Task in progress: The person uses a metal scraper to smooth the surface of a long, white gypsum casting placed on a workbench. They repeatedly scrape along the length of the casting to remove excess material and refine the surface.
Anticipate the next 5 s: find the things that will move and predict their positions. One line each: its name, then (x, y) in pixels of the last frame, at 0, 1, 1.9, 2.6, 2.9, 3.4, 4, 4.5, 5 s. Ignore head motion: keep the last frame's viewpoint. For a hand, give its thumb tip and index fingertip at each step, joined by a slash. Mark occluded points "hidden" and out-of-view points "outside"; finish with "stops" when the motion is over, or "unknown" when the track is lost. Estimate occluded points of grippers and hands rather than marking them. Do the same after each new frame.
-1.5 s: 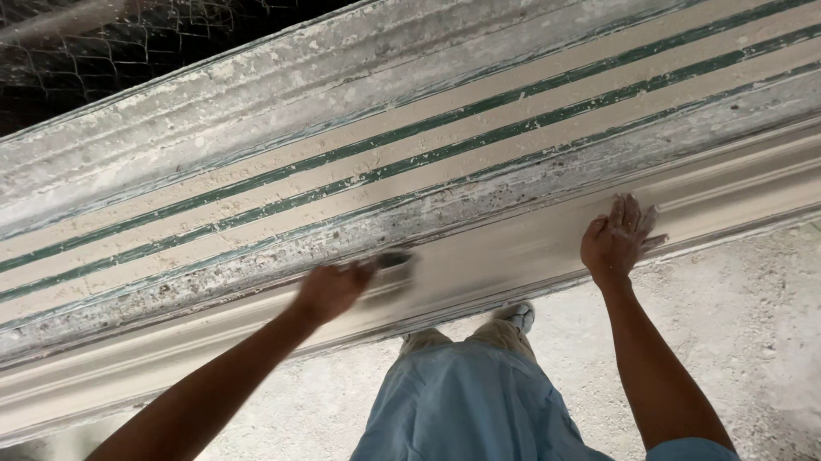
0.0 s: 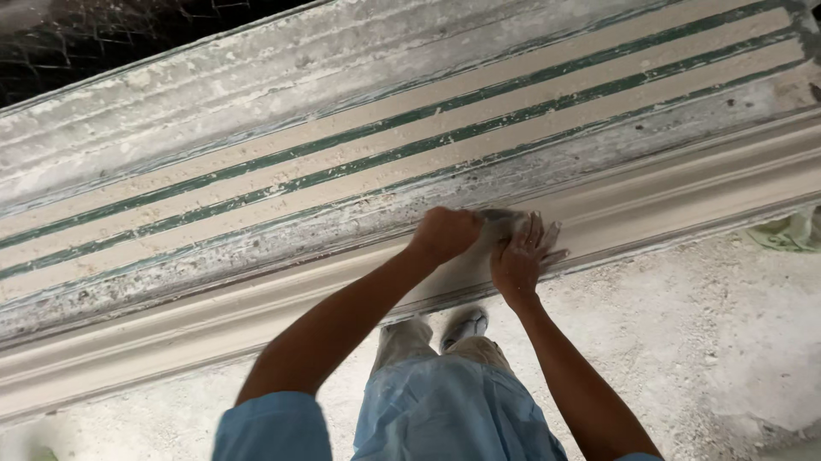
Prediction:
metal scraper with purple handle: (488, 218) (366, 244) (365, 246) (364, 244) (507, 204) (380, 257) (431, 240) (461, 232) (527, 208)
left hand: (461, 228)/(458, 226) (357, 253)/(352, 249) (357, 257)/(347, 251) (358, 259)/(363, 244) (488, 227)/(498, 209) (355, 281)/(381, 264) (420, 253)/(435, 241) (437, 250)/(454, 236) (513, 226)/(521, 217)
right hand: (501, 240)/(525, 215) (556, 233)/(580, 215) (597, 212)/(612, 192) (596, 210)/(608, 189) (597, 210)/(607, 188) (596, 217)/(606, 196) (596, 221)/(605, 199) (595, 222)/(602, 201) (590, 224)/(598, 203)

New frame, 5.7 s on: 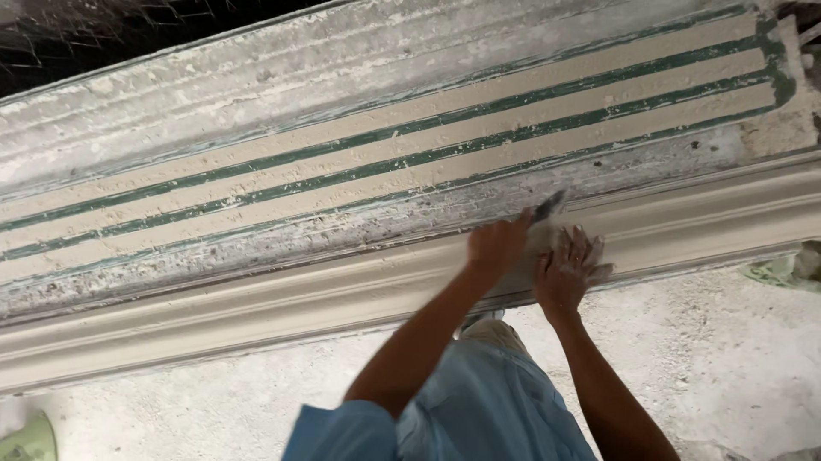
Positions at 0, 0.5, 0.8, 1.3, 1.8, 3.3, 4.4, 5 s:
metal scraper with purple handle: (539, 211) (290, 263) (293, 266) (427, 236) (475, 233) (572, 219) (569, 225) (540, 231)
left hand: (528, 233)/(532, 204) (278, 273)/(276, 258) (288, 277)/(290, 255) (415, 247)/(417, 227) (463, 249)/(462, 238) (549, 237)/(567, 220) (557, 239)/(565, 227) (517, 246)/(533, 233)
right hand: (543, 256)/(560, 231) (543, 255)/(558, 232) (548, 251)/(563, 230) (559, 249)/(573, 227) (559, 251)/(577, 230) (657, 216)/(692, 195) (663, 222)/(695, 202) (665, 219)/(699, 200)

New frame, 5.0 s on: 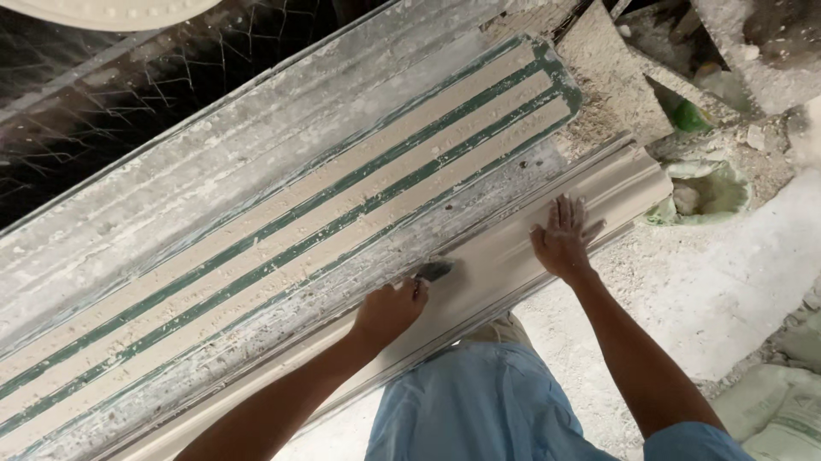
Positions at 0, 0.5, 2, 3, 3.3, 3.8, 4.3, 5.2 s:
metal scraper with purple handle: (425, 275) (437, 257) (431, 255) (530, 193) (483, 232) (537, 201) (538, 197) (441, 239)
left hand: (409, 296)/(418, 280) (423, 277)/(429, 261) (419, 280)/(423, 243) (515, 210)/(525, 193) (474, 252)/(488, 233) (513, 225)/(525, 209) (519, 217)/(531, 198) (405, 253)/(429, 234)
right hand: (532, 222)/(555, 195) (574, 201)/(590, 178) (627, 157)/(642, 153) (620, 167)/(620, 170) (622, 167)/(615, 178) (622, 170)/(613, 180) (621, 171)/(612, 184) (625, 174)/(618, 189)

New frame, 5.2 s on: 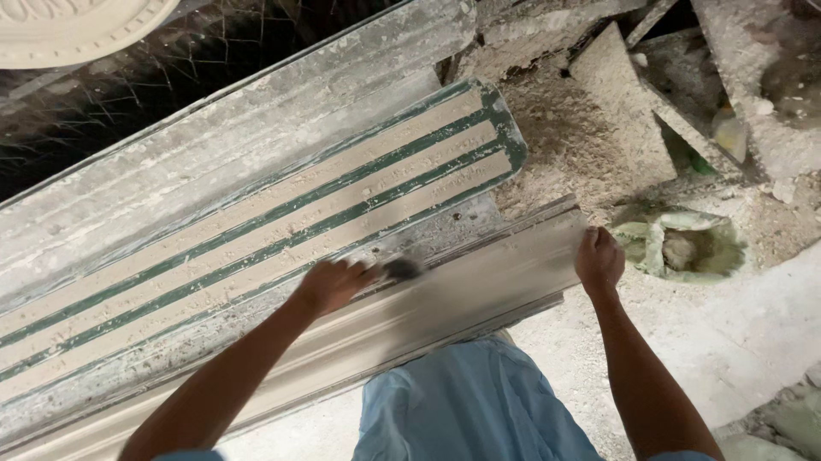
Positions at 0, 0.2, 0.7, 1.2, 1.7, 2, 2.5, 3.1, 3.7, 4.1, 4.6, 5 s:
metal scraper with purple handle: (389, 270) (460, 231) (554, 197) (462, 248) (483, 236) (480, 239) (511, 221) (512, 221) (529, 216) (549, 209) (556, 199) (462, 241)
left hand: (349, 280)/(377, 264) (433, 237)/(451, 224) (536, 203)/(538, 195) (444, 266)/(455, 249) (476, 246)/(484, 234) (456, 252)/(476, 240) (503, 234)/(502, 227) (515, 228)/(526, 213) (518, 224)/(526, 217) (546, 216)/(529, 228) (543, 207)/(540, 205) (451, 254)/(451, 247)
right hand: (594, 226)/(588, 239) (592, 223)/(588, 232) (588, 226)/(582, 238) (583, 230)/(577, 244) (584, 228)/(579, 239) (582, 225)/(578, 239) (583, 228)/(579, 240) (583, 227)/(576, 241) (583, 225)/(577, 233) (581, 224)/(572, 238) (580, 227)/(575, 239) (577, 231)/(570, 243)

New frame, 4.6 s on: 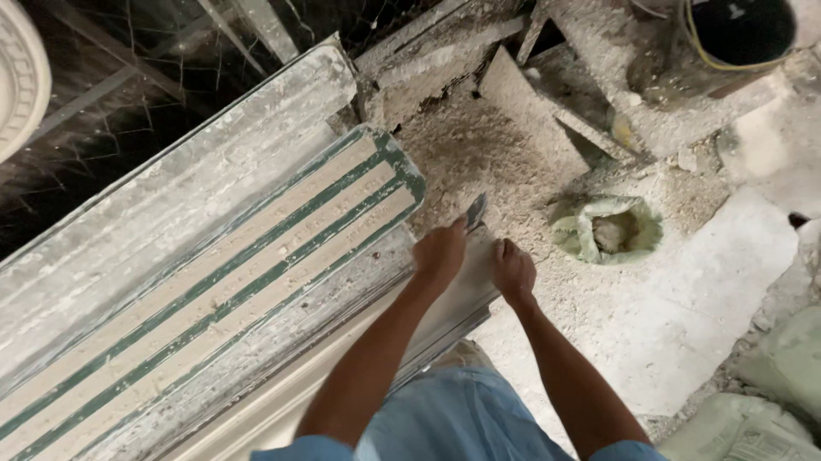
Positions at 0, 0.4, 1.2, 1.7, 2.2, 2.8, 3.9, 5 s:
metal scraper with purple handle: (470, 219) (393, 276) (375, 287) (431, 242) (453, 236) (408, 242) (307, 430) outside
left hand: (459, 229)/(458, 227) (385, 292)/(384, 284) (364, 305)/(368, 289) (422, 262)/(427, 245) (440, 253)/(446, 236) (392, 265)/(402, 243) (325, 441)/(305, 438) outside
right hand: (500, 239)/(501, 250) (498, 244)/(498, 255) (500, 237)/(500, 245) (501, 232)/(501, 242) (499, 234)/(499, 244) (502, 238)/(500, 246) (406, 241)/(416, 244) outside

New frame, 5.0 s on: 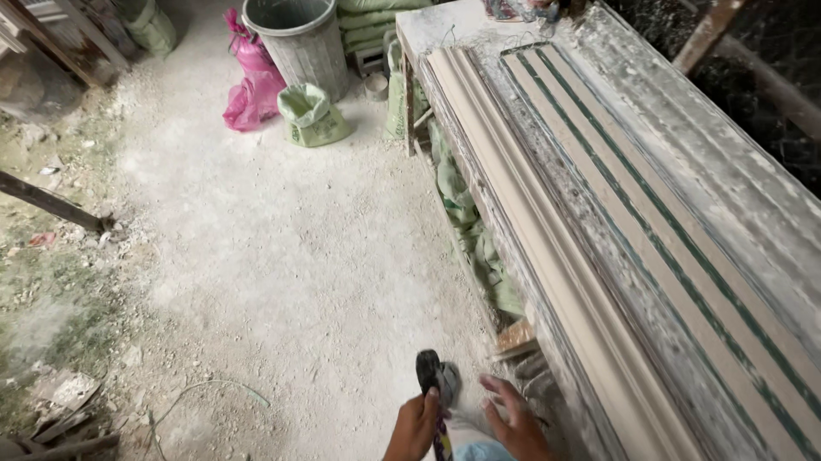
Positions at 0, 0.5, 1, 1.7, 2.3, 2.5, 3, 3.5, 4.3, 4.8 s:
metal scraper with purple handle: (432, 394) (421, 262) (434, 203) (455, 182) (444, 156) (447, 156) (445, 154) (435, 133) (442, 137) (450, 144)
left hand: (434, 387)/(442, 415) (423, 258)/(425, 286) (417, 175)/(412, 182) (432, 157)/(434, 141) (425, 153)/(438, 138) (429, 153)/(441, 136) (420, 155)/(437, 139) (428, 137)/(432, 125) (421, 148)/(434, 132) (429, 141)/(440, 127)
right hand: (485, 399)/(484, 379) (427, 283)/(431, 260) (431, 216)/(440, 204) (454, 191)/(464, 185) (441, 162)/(451, 157) (445, 163)/(454, 160) (439, 153)/(445, 149) (433, 139)/(439, 137) (442, 145)/(446, 143) (446, 146)/(450, 145)

